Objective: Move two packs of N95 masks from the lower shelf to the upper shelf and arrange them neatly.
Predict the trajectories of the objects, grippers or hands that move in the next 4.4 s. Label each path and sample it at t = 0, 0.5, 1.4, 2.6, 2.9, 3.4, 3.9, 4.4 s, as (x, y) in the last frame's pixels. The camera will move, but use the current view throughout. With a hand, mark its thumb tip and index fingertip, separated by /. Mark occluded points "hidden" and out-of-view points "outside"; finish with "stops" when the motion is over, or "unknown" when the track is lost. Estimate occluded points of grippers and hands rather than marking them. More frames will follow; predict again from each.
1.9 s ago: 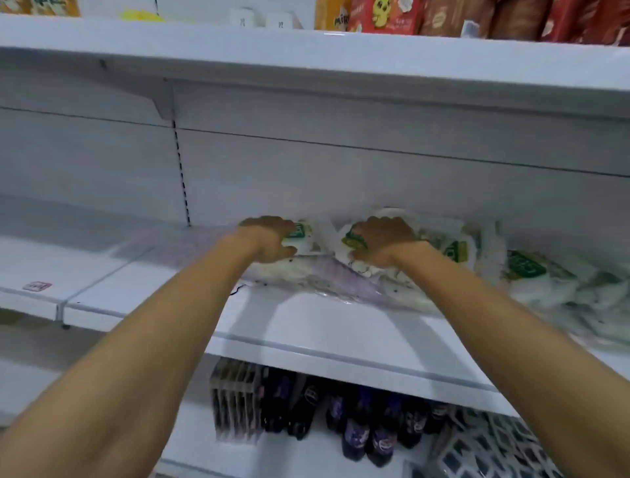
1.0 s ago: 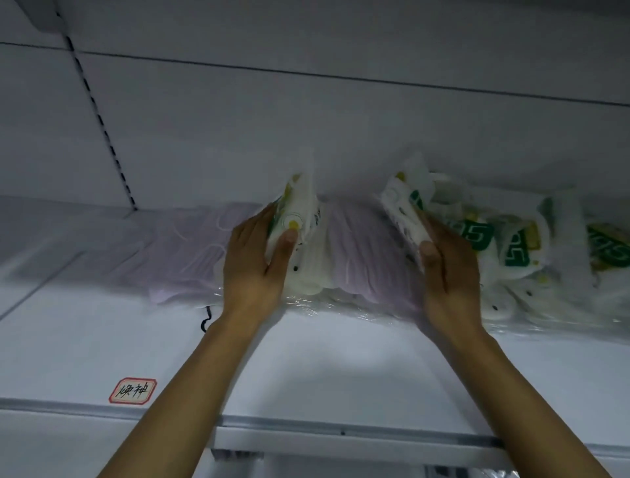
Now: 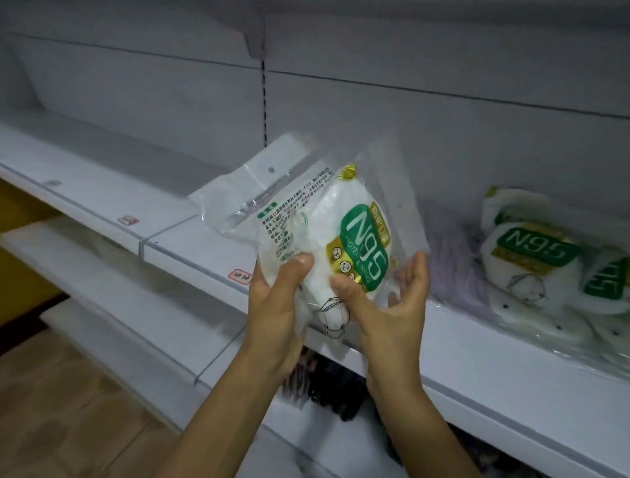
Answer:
N95 mask pack: (281, 209) (45, 280) outside hidden hidden hidden hidden (0, 109)
N95 mask pack: (354, 246) (257, 285) outside outside outside outside (18, 109) (9, 98)
left hand: (313, 260)/(307, 228) (95, 289)/(76, 256) outside outside outside outside (29, 111)/(34, 106) (24, 96)/(42, 103)
right hand: (326, 278)/(403, 238) (252, 300)/(273, 283) outside outside outside outside/(26, 121) (16, 102)/(61, 114) (29, 102)/(47, 103)

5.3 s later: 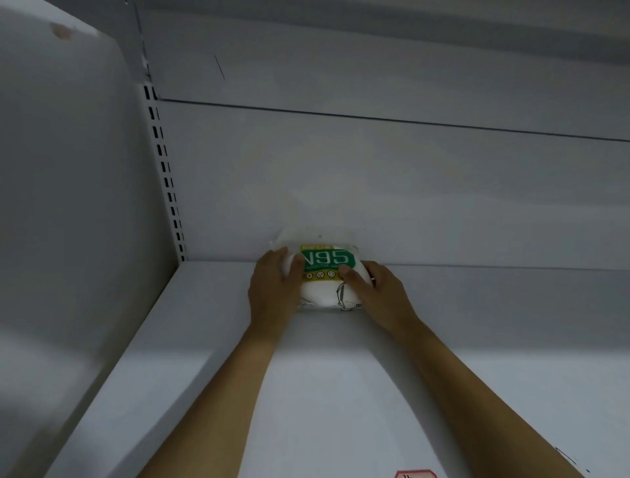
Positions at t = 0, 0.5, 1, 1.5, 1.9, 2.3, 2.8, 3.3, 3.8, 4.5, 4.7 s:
N95 mask pack: (324, 273) (322, 268) (308, 260) stops
left hand: (298, 253)/(284, 244) (332, 274)/(326, 266) (484, 284)/(460, 233) outside unknown
right hand: (341, 267)/(345, 271) (366, 263)/(356, 282) (494, 280)/(498, 267) outside unknown

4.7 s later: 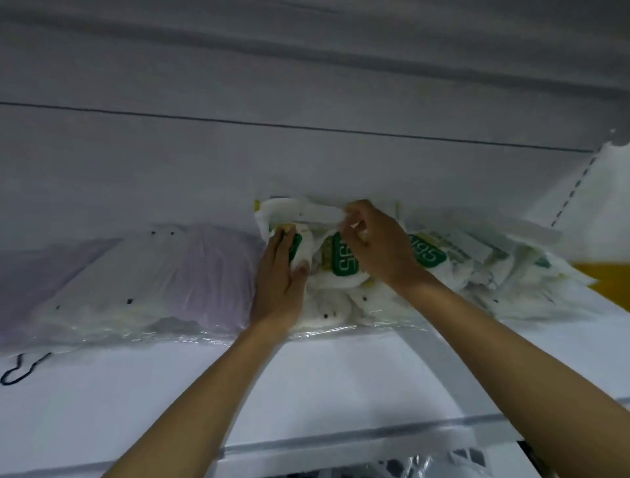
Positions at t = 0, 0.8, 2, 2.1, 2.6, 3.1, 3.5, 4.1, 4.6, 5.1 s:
N95 mask pack: (292, 248) (301, 226) (149, 362) (42, 421) hidden hidden hidden hidden hidden outside
N95 mask pack: (341, 256) (334, 254) (259, 246) (140, 271) hidden hidden hidden hidden hidden outside
left hand: (303, 259)/(290, 226) (306, 234)/(303, 211) (266, 409)/(201, 344) outside/(68, 432) unknown
right hand: (343, 222)/(343, 210) (326, 253)/(330, 253) (226, 376)/(153, 339) (57, 461)/(29, 400) unknown

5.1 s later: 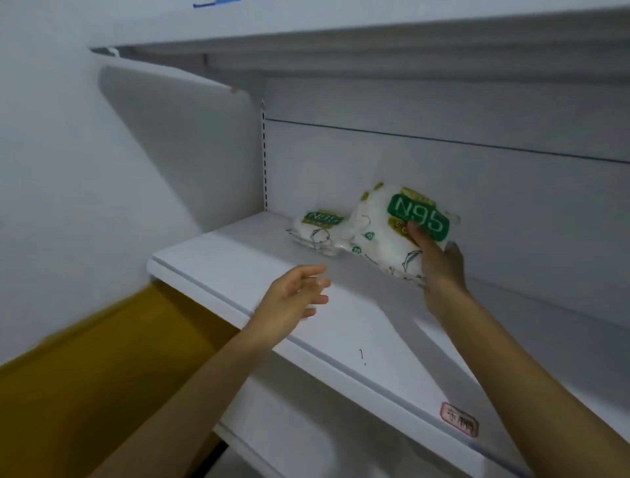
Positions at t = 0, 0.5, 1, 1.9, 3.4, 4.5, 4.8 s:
N95 mask pack: (404, 227) (383, 243) (381, 243) (380, 243) hidden hidden hidden
N95 mask pack: (362, 241) (369, 264) (358, 259) (349, 254) hidden hidden hidden
left hand: (321, 275)/(328, 265) (315, 230)/(326, 225) (338, 233)/(342, 231) (335, 227)/(340, 223) unknown
right hand: (408, 221)/(425, 231) (372, 238)/(415, 244) (371, 235)/(395, 227) (367, 234)/(391, 223) unknown

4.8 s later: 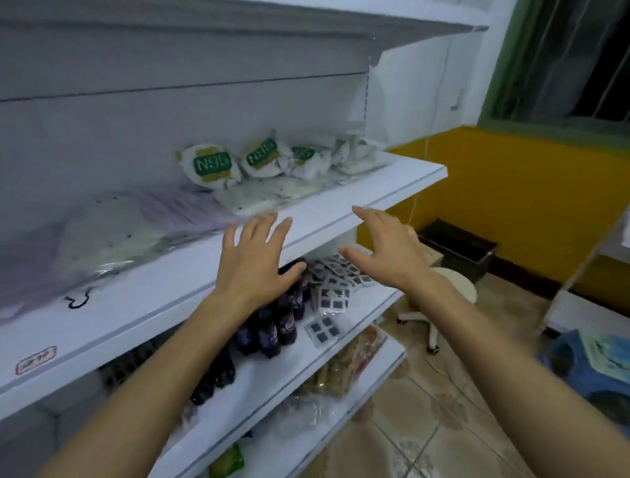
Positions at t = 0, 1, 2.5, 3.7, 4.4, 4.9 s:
N95 mask pack: (211, 166) (217, 166) (250, 156) hidden hidden hidden
N95 mask pack: (264, 158) (263, 160) (241, 189) hidden hidden hidden
left hand: (304, 262)/(286, 220) (230, 170)/(208, 137) (260, 155)/(207, 167) unknown
right hand: (340, 243)/(352, 202) (272, 143)/(283, 124) (258, 172)/(249, 164) unknown

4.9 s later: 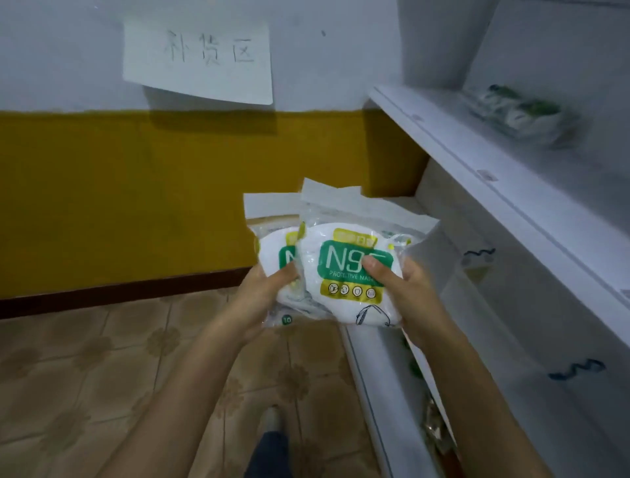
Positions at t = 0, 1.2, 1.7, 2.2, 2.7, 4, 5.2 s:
N95 mask pack: (279, 256) (454, 67) (509, 88) (499, 86) (498, 87) hidden hidden
N95 mask pack: (351, 266) (498, 71) (554, 107) (534, 99) (532, 101) hidden hidden
left hand: (301, 263)/(305, 250) (453, 57)/(458, 61) (508, 75)/(504, 72) (506, 86)/(517, 93) (505, 80)/(524, 90) outside unknown
right hand: (365, 261)/(362, 252) (508, 66)/(513, 70) (551, 90)/(581, 118) (531, 85)/(555, 81) (517, 87)/(545, 98) outside unknown

